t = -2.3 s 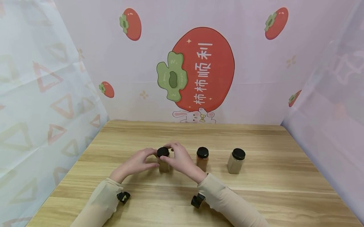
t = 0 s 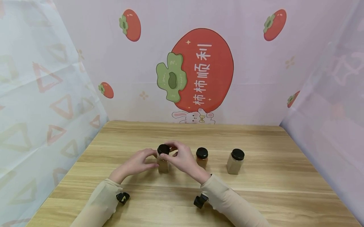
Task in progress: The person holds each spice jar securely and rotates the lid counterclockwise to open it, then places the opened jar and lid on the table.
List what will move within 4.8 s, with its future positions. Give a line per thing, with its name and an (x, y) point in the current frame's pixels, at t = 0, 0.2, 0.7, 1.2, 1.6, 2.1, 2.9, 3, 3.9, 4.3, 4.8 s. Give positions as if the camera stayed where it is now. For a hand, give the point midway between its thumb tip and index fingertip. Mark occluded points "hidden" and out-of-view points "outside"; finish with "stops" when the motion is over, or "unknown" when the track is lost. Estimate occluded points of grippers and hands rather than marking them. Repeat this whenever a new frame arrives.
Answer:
black spice jar lid: (164, 149) (164, 150) (166, 151) (168, 155) (168, 156) (170, 159) (170, 166) (170, 167) (165, 178) (165, 180) (164, 182)
right hand: (161, 151) (162, 152) (163, 152) (166, 156) (166, 157) (167, 160) (168, 168) (168, 169) (164, 180) (164, 182) (163, 184)

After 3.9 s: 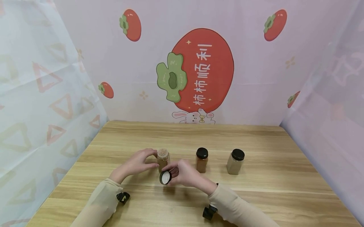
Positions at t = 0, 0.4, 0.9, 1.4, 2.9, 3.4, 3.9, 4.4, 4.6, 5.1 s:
black spice jar lid: (166, 178) (165, 180) (164, 182) (162, 184) (161, 186) stops
left hand: (160, 161) (159, 162) (159, 161) (160, 161) (159, 162) (159, 162) (156, 164) (154, 170) (155, 172) (164, 177)
right hand: (165, 180) (164, 182) (163, 184) (161, 186) (162, 187) (163, 187) (167, 183) (176, 178) (178, 178) (185, 174)

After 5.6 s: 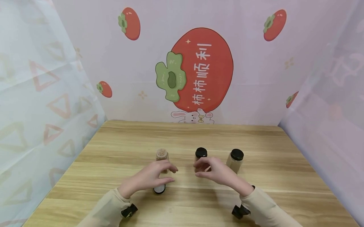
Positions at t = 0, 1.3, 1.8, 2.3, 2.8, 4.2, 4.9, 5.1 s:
left hand: (175, 176) (192, 161) (195, 159) (197, 159) stops
right hand: (195, 173) (208, 155) (204, 153) stops

